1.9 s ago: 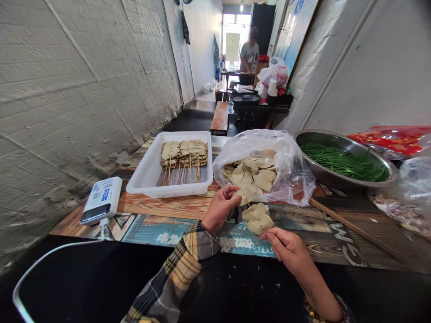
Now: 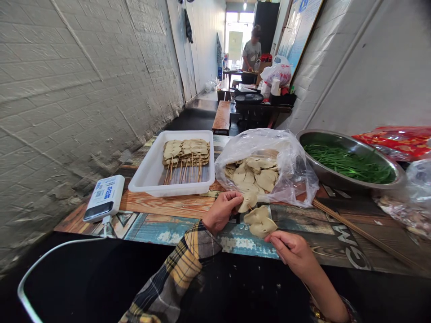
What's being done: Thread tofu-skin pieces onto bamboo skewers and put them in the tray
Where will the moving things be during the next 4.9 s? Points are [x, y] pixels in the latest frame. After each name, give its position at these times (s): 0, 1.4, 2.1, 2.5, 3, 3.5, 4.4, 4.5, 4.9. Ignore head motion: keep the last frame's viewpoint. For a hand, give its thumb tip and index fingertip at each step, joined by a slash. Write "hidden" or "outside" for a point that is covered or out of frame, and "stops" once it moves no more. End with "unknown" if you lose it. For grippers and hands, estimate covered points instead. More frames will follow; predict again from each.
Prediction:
bamboo skewer loaded with tofu skin: [261, 223] [260, 222] [256, 217] [249, 213] [248, 213] [247, 213] [251, 206] [250, 205] [248, 205]
tofu-skin piece: [248, 200] [249, 199] [246, 192] [239, 189] [239, 191] [237, 191] [243, 186] stops
left hand: [247, 197]/[244, 204] [250, 200]/[248, 205] [249, 200]/[246, 196] [241, 192]/[239, 188] [241, 191]/[239, 190] [240, 191]/[236, 195] [245, 196]/[240, 188] [246, 196]/[240, 187] [240, 188]/[242, 184]
right hand: [270, 237]/[264, 243] [268, 234]/[263, 241] [262, 228]/[256, 236] [254, 223]/[247, 232] [253, 223]/[247, 233] [251, 221]/[246, 232] [254, 214]/[246, 222] [253, 214]/[245, 221] [250, 216]/[243, 220]

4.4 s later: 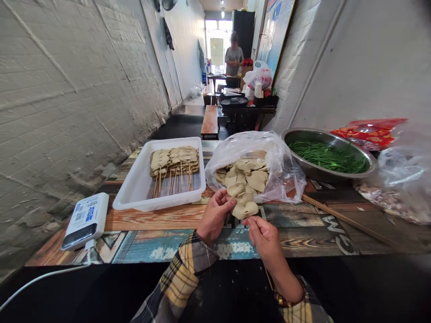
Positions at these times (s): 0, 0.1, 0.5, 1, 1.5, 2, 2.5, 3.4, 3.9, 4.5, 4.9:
bamboo skewer loaded with tofu skin: [245, 210] [244, 209] [242, 209] [240, 212] [235, 211] [235, 211] [234, 209] [243, 200] [248, 201] [250, 203] [252, 203]
tofu-skin piece: [235, 191] [234, 189] [235, 189] [233, 192] [226, 194] [225, 195] [225, 197] [236, 193] [240, 193] [245, 189] [247, 189]
left hand: [238, 201]/[232, 193] [238, 201]/[232, 192] [232, 193]/[234, 189] [234, 195]/[236, 192] [229, 193]/[231, 192] [228, 192]/[231, 192] [230, 193]/[233, 194] [243, 202]/[240, 196] [250, 202]/[245, 193] [249, 190]/[245, 188] [251, 193]/[245, 190]
right hand: [248, 218]/[241, 226] [247, 218]/[240, 225] [245, 220]/[238, 225] [246, 221]/[238, 228] [239, 226]/[234, 229] [244, 228]/[237, 233] [242, 225]/[236, 229] [245, 217]/[240, 222] [249, 217]/[243, 223] [253, 219]/[245, 225] [256, 219]/[248, 225]

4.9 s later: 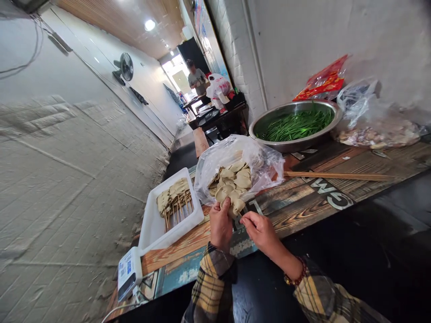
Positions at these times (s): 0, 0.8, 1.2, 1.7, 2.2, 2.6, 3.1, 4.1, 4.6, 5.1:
bamboo skewer loaded with tofu skin: [236, 205] [235, 207] [237, 206] [257, 194] [262, 194] [262, 195] [246, 209] [243, 211] stops
tofu-skin piece: [227, 196] [227, 194] [229, 193] [250, 184] [255, 183] [255, 184] [237, 201] stops
left hand: [230, 198]/[228, 198] [224, 193]/[225, 194] [227, 198]/[230, 196] [225, 205]/[228, 203] [221, 192]/[220, 193] [222, 193]/[221, 193] [217, 192]/[217, 188] stops
right hand: [243, 218]/[241, 225] [243, 219]/[240, 226] [244, 217]/[240, 224] [262, 207]/[257, 211] [269, 206]/[266, 210] [269, 208]/[267, 211] [254, 220]/[255, 226] [251, 221]/[254, 227] stops

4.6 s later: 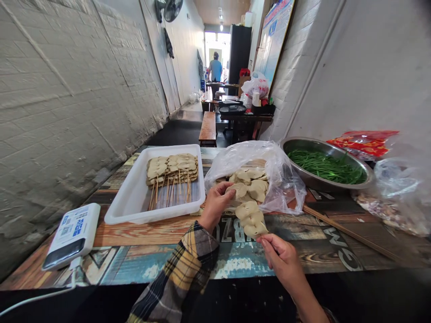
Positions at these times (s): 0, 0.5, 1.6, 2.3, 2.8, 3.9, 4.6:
tofu-skin piece: [238, 190] [237, 190] [241, 192] [240, 195] [242, 196] [247, 197] [247, 195]
left hand: [238, 190]/[237, 186] [237, 190]/[236, 186] [242, 194]/[238, 190] [239, 192]/[235, 201] [240, 194]/[237, 203] [242, 194]/[241, 202] [240, 193]/[243, 196]

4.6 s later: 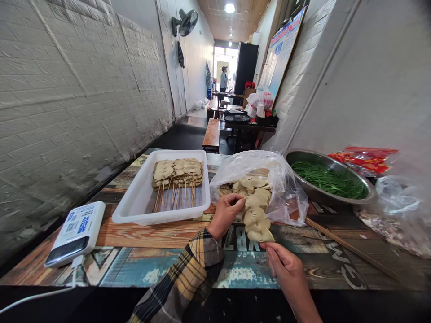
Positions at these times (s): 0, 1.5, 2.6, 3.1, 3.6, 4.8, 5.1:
bamboo skewer loaded with tofu skin: [257, 225] [257, 224] [246, 216] [247, 216] [248, 216] [253, 205] [253, 205]
tofu-skin piece: [252, 203] [251, 201] [241, 196] [243, 196] [243, 197] [251, 189] [251, 188]
left hand: [246, 200]/[248, 204] [251, 203]/[245, 204] [241, 193]/[241, 195] [243, 195]/[243, 196] [243, 195]/[244, 196] [265, 213]/[262, 201] [266, 214]/[261, 204]
right hand: [267, 248]/[259, 247] [267, 242]/[259, 246] [260, 246]/[252, 248] [261, 245]/[253, 247] [261, 245]/[254, 247] [265, 235]/[258, 239] [265, 236]/[257, 239]

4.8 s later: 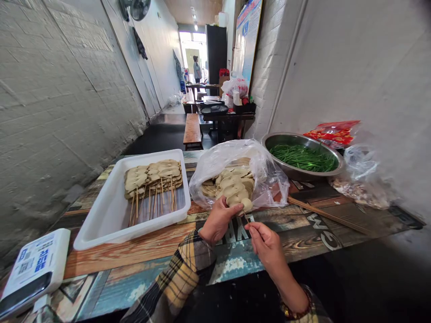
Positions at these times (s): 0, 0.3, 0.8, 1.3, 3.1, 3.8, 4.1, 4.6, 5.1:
bamboo skewer loaded with tofu skin: [238, 197] [238, 197] [240, 198] [241, 200] [164, 173] stops
bare bamboo skewer: hidden hidden hidden hidden hidden hidden hidden [333, 219] [299, 219]
left hand: [245, 205]/[243, 193] [247, 205]/[242, 196] [228, 190]/[234, 191] [226, 195]/[229, 199] [222, 192]/[230, 195] [223, 190]/[227, 192] [221, 191]/[226, 194] [223, 192]/[227, 194] [228, 192]/[231, 193]
right hand: [250, 226]/[244, 230] [249, 226]/[243, 231] [253, 225]/[246, 229] [247, 237]/[245, 238] [82, 166]/[94, 182] [290, 198]/[283, 200] [291, 200]/[288, 194] [307, 209]/[302, 204] [267, 207]/[268, 213]

